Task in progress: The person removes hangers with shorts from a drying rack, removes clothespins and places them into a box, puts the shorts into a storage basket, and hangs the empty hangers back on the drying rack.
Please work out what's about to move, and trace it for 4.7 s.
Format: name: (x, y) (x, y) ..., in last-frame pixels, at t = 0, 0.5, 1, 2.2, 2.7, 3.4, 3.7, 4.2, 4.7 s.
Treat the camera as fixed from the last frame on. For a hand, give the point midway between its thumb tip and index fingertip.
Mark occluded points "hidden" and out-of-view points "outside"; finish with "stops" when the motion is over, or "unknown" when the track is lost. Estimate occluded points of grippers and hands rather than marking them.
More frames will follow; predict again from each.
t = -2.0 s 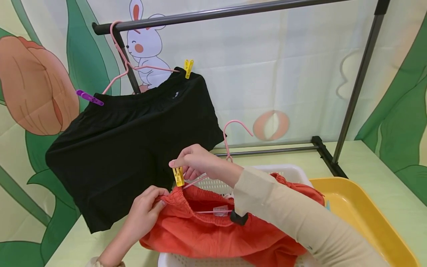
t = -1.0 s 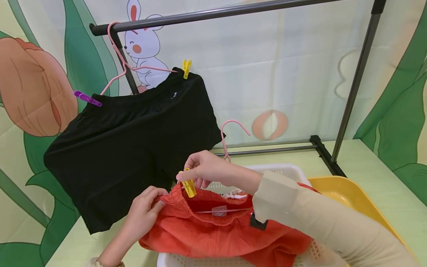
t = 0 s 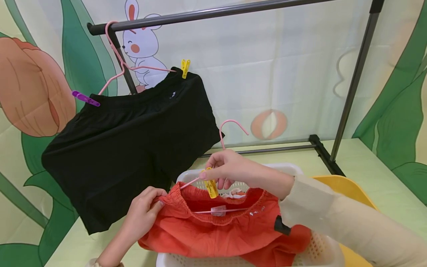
yellow clothespin: (211, 186) (227, 186) (248, 180) (296, 158) (311, 159) (325, 168) (328, 173) (330, 185) (333, 196)
right hand: (201, 171) (215, 169) (232, 165) (278, 146) (292, 148) (305, 157) (307, 161) (307, 173) (309, 182)

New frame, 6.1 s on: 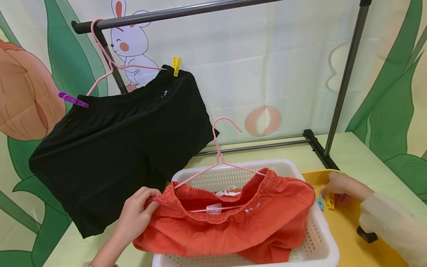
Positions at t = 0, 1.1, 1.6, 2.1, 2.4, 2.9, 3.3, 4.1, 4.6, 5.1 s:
right hand: (308, 185) (306, 186) (306, 186) (303, 181) (301, 177) (293, 169) (282, 165) (258, 171) (254, 176) (255, 175)

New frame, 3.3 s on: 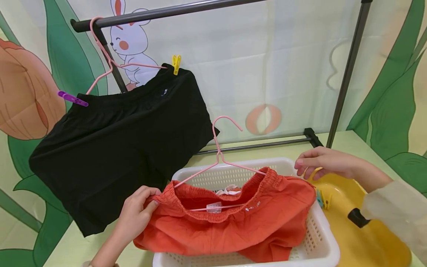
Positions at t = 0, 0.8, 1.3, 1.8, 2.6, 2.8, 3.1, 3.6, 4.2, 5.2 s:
red-orange shorts: (224, 223) (224, 224) (225, 225) (226, 226) (227, 227) (227, 227) (227, 226) (229, 225) (230, 224) (233, 216)
pink wire hanger: (220, 166) (220, 166) (220, 167) (220, 168) (217, 169) (217, 169) (215, 171) (211, 173) (209, 173) (196, 169)
left hand: (161, 191) (161, 191) (161, 191) (164, 191) (173, 188) (176, 186) (183, 182) (192, 176) (191, 175) (177, 170)
right hand: (283, 164) (258, 170) (255, 175) (255, 174) (255, 174) (255, 174) (253, 175) (251, 176) (258, 177) (284, 168)

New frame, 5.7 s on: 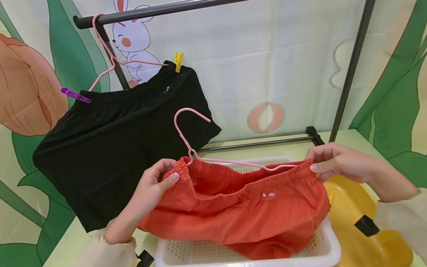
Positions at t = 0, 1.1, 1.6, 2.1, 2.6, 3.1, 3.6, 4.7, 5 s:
red-orange shorts: (236, 211) (229, 209) (227, 210) (229, 210) (232, 210) (235, 212) (234, 214) (234, 220) (233, 221)
pink wire hanger: (197, 165) (184, 146) (190, 144) (201, 145) (215, 148) (224, 150) (232, 154) (257, 154) (266, 148)
left hand: (179, 167) (172, 157) (178, 156) (187, 157) (197, 159) (204, 161) (210, 165) (216, 182) (207, 184)
right hand: (293, 166) (284, 181) (278, 193) (271, 185) (263, 156) (254, 146) (245, 143) (261, 138) (269, 133)

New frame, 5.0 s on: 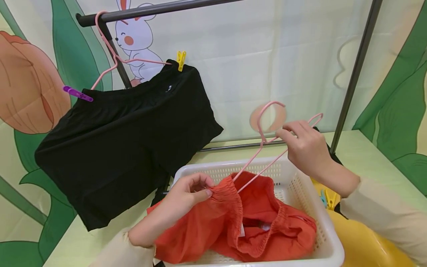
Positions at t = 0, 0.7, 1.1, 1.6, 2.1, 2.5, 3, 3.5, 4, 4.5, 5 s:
pink wire hanger: (269, 148) (279, 135) (279, 123) (275, 92) (261, 71) (256, 55) (258, 45) (267, 52) (268, 56) stops
left hand: (209, 184) (186, 186) (177, 191) (174, 197) (172, 200) (171, 201) unknown
right hand: (272, 134) (282, 123) (281, 111) (275, 82) (267, 64) (262, 51) (263, 46) (269, 54) (267, 55) (263, 70) (269, 102)

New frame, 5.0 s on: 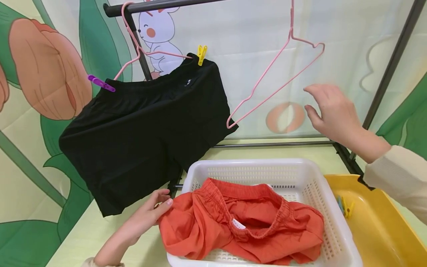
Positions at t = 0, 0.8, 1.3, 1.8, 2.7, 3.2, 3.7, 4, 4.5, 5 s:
red-orange shorts: (242, 223) (250, 224) stops
left hand: (173, 189) (201, 202) (219, 221) unknown
right hand: (292, 102) (276, 143) (270, 159) (270, 183) (274, 208) stops

